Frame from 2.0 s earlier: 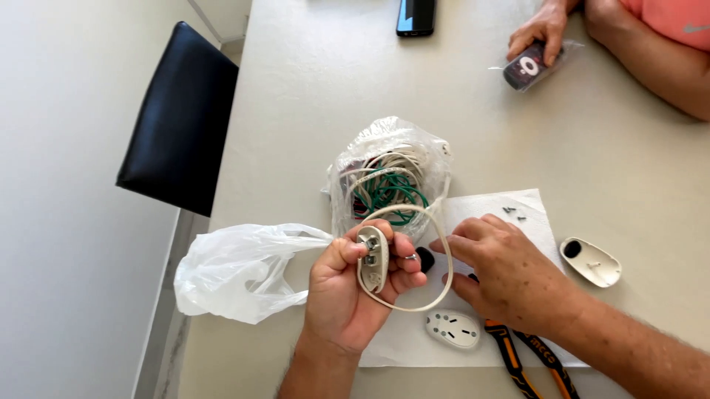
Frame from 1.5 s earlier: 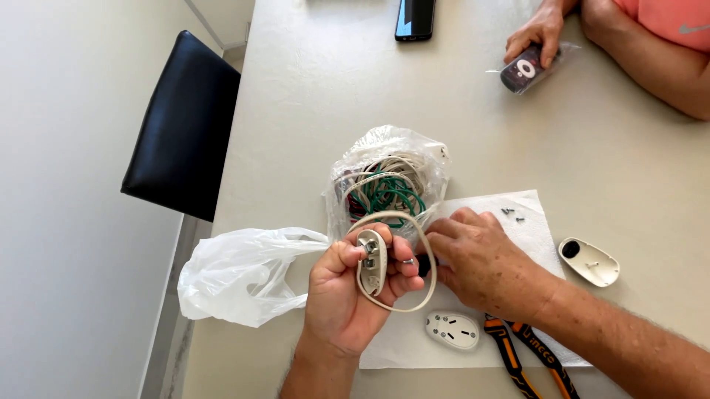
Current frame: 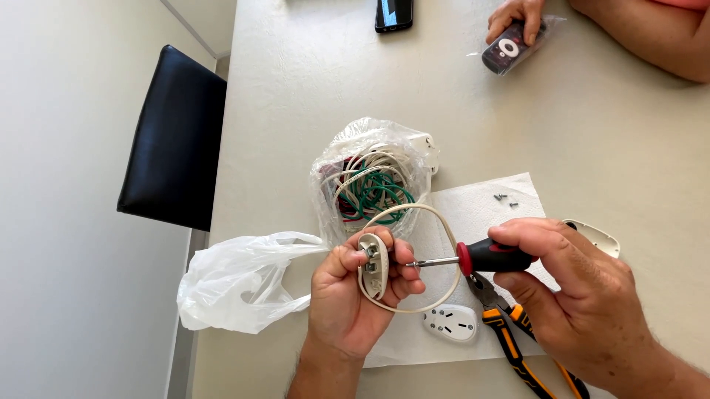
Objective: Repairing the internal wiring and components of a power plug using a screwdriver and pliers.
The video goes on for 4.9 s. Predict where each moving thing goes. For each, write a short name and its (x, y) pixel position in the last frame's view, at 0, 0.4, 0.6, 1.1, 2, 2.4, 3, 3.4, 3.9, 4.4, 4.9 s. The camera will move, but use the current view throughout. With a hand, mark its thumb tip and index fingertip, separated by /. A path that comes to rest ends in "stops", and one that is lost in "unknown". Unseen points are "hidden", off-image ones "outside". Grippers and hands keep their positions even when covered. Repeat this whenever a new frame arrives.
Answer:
cream plug base with metal terminals: (373, 265) (375, 266) (374, 266) (373, 266) (371, 264) (377, 266) (399, 273) (402, 274) stops
left hand: (367, 259)/(387, 244) (368, 260)/(388, 247) (366, 259)/(387, 247) (365, 260)/(387, 248) (367, 259)/(388, 243) (377, 263)/(398, 247) (400, 274)/(420, 260) (403, 276)/(423, 261) (405, 277)/(428, 263) (408, 278)/(426, 259) (405, 278)/(430, 265)
right hand: (504, 269)/(497, 235) (502, 270)/(494, 237) (499, 272)/(493, 239) (498, 276)/(490, 238) (491, 280)/(487, 238) (502, 277)/(497, 237) (513, 277)/(504, 243) (514, 275)/(503, 244) (518, 283)/(502, 250) (515, 278)/(504, 246) (517, 278)/(505, 244)

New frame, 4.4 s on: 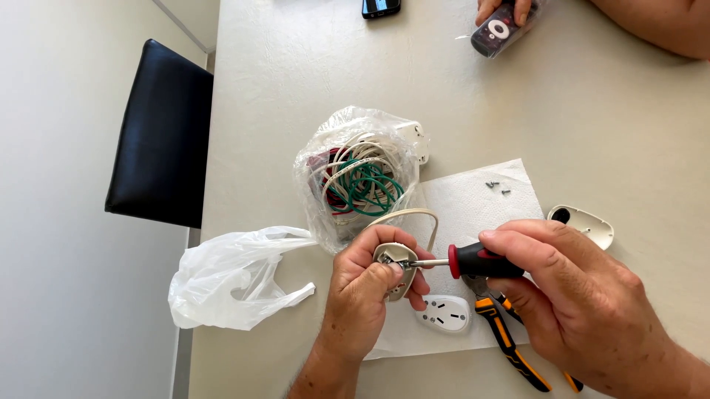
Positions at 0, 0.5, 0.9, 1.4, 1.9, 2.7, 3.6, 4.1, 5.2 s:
cream plug base with metal terminals: (396, 269) (395, 272) (397, 273) (399, 273) (403, 273) (405, 271) (409, 272) (414, 280) (401, 278)
cream electrical cord: (425, 212) (428, 214) (429, 216) (426, 213) (425, 217) (426, 223) (427, 222) (427, 226) (409, 234)
small metal screw: (409, 264) (408, 264) (410, 264) (412, 268) (417, 266) (420, 263) (421, 263) (426, 273) hidden
left hand: (397, 272)/(415, 253) (394, 272)/(419, 258) (395, 272)/(418, 258) (398, 272)/(417, 261) (401, 268)/(418, 260) (402, 266)/(421, 248) (403, 265)/(424, 250) (409, 273)/(430, 267) (405, 295)/(407, 271)
right hand: (504, 270)/(492, 237) (506, 269)/(494, 235) (506, 272)/(491, 239) (507, 270)/(492, 236) (508, 270)/(496, 235) (507, 276)/(494, 236) (510, 273)/(481, 237) (512, 275)/(483, 239) (490, 274)/(475, 247)

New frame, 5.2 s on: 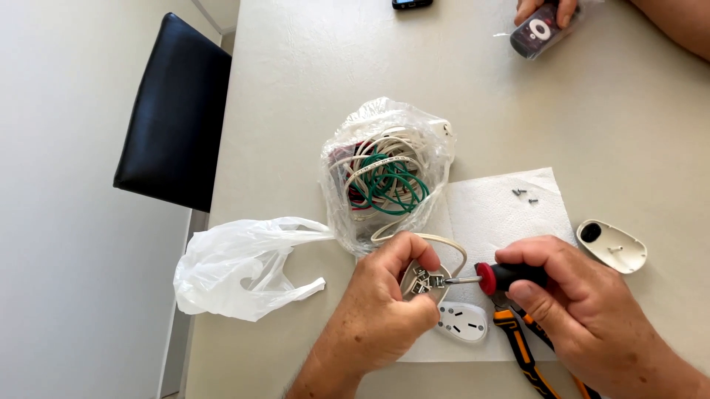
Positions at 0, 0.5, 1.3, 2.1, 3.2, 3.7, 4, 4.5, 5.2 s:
cream plug base with metal terminals: (425, 284) (427, 285) (430, 286) (433, 287) (441, 293) stops
stubby black and red screwdriver: (499, 277) (500, 279) (501, 282) (507, 287) (520, 288) stops
cream electrical cord: (436, 238) (425, 234) (423, 232) (431, 232) (435, 226) stops
left hand: (428, 303)/(431, 277) (432, 301)/(434, 280) (429, 304)/(435, 281) (432, 298)/(445, 276) (443, 306)/(455, 284) (446, 302)/(458, 280) (445, 304)/(457, 281) (446, 304)/(455, 282) (453, 301)/(458, 281)
right hand: (518, 288)/(502, 258) (521, 288)/(503, 258) (523, 290)/(506, 259) (514, 306)/(504, 266) (548, 289)/(517, 249) (533, 303)/(521, 250) (542, 282)/(513, 244) (532, 299)/(514, 244) (538, 284)/(509, 246)

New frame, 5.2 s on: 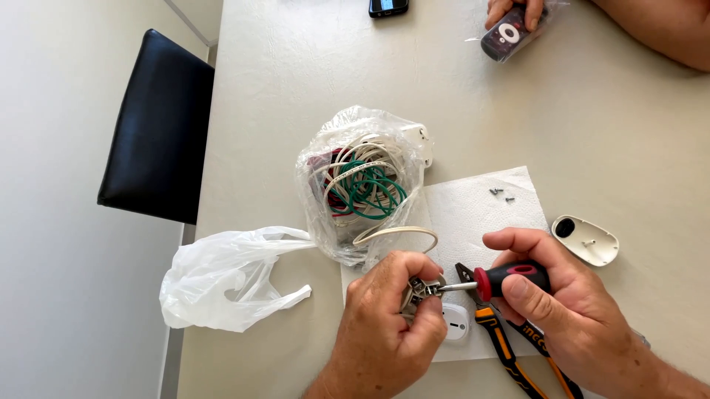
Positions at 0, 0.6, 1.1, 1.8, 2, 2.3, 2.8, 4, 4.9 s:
cream plug base with metal terminals: (420, 292) (423, 289) (412, 285) (420, 296) (415, 288) (405, 275) (410, 273) stops
stubby black and red screwdriver: (497, 282) (500, 277) (492, 285) (496, 302) (513, 287) (530, 259) (520, 254) stops
thin gray screwdriver with clear handle: (641, 339) (641, 339) (641, 339) (641, 339) hidden hidden hidden (477, 293) (479, 295)
left hand: (430, 302)/(434, 282) (416, 284)/(442, 257) (413, 300)/(435, 266) (414, 308)/(429, 277) (415, 299)/(425, 262) (408, 286)/(417, 243) (411, 283)/(424, 242) (443, 291)/(424, 232) (445, 290)/(426, 232)
right hand: (514, 281)/(487, 245) (523, 270)/(488, 247) (511, 293)/(487, 253) (513, 316)/(490, 266) (522, 300)/(511, 257) (521, 275)/(530, 260) (515, 268)/(516, 249) (492, 308)/(477, 277) (492, 312)/(479, 282)

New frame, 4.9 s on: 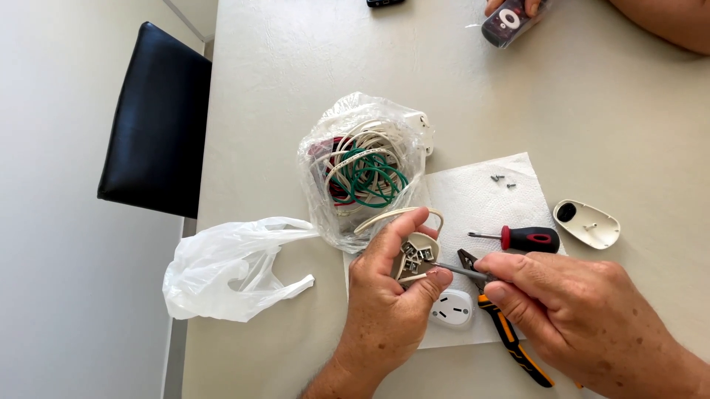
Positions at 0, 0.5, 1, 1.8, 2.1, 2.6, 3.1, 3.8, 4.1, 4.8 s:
cream plug base with metal terminals: (415, 260) (415, 262) (417, 263) (427, 261) (431, 262) (433, 264) (446, 273) (452, 277) (456, 281) (448, 272)
thin gray screwdriver with clear handle: (480, 276) (479, 279) (477, 279) (490, 270) (493, 273) (492, 274) (504, 273) (525, 274) (527, 274) (535, 273)
left hand: (446, 272)/(427, 215) (442, 275)/(430, 232) (437, 275)/(430, 234) (442, 271)/(429, 220) (445, 275)/(431, 222) (445, 274)/(432, 224) (442, 295)/(451, 236) (440, 296)/(456, 237) (447, 298)/(465, 243) (432, 291)/(456, 246)
right hand: (493, 292)/(480, 264) (492, 294)/(479, 267) (487, 293)/(478, 267) (502, 279)/(496, 261) (505, 276)/(497, 262) (499, 277)/(497, 266) (512, 271)/(518, 271) (514, 277)/(513, 271) (516, 274)/(515, 273) (524, 279)/(518, 266)

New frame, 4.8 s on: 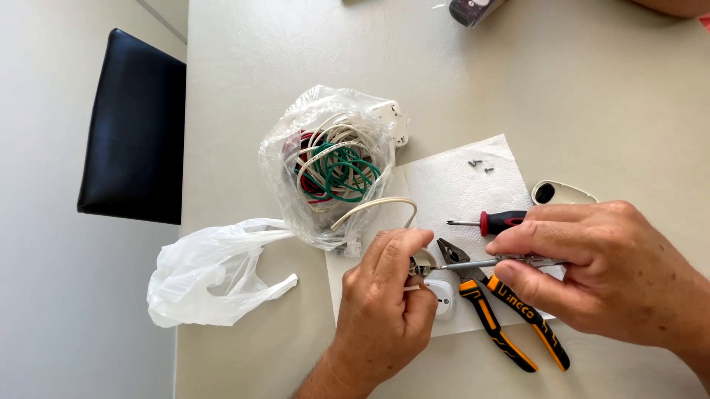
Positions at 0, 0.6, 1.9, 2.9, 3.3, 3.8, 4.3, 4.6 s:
cream plug base with metal terminals: (420, 265) (414, 260) (416, 261) (420, 263) (418, 259) (406, 257) (411, 258) (413, 256)
thin gray screwdriver with clear handle: (499, 262) (498, 258) (457, 305) (462, 336) (480, 259) (475, 278) (474, 272) (478, 257)
left hand: (406, 285)/(427, 238) (405, 274)/(421, 223) (411, 269)/(420, 234) (409, 260)/(419, 226) (413, 269)/(409, 229) (405, 267)/(392, 233) (413, 273)/(393, 242) (413, 269)/(395, 243)
right hand: (499, 267)/(494, 254) (495, 265)/(490, 252) (452, 275)/(453, 278) (449, 291)/(437, 274) (453, 275)/(456, 288) (420, 289)/(432, 289) (441, 276)/(447, 282) (434, 265)/(449, 267)

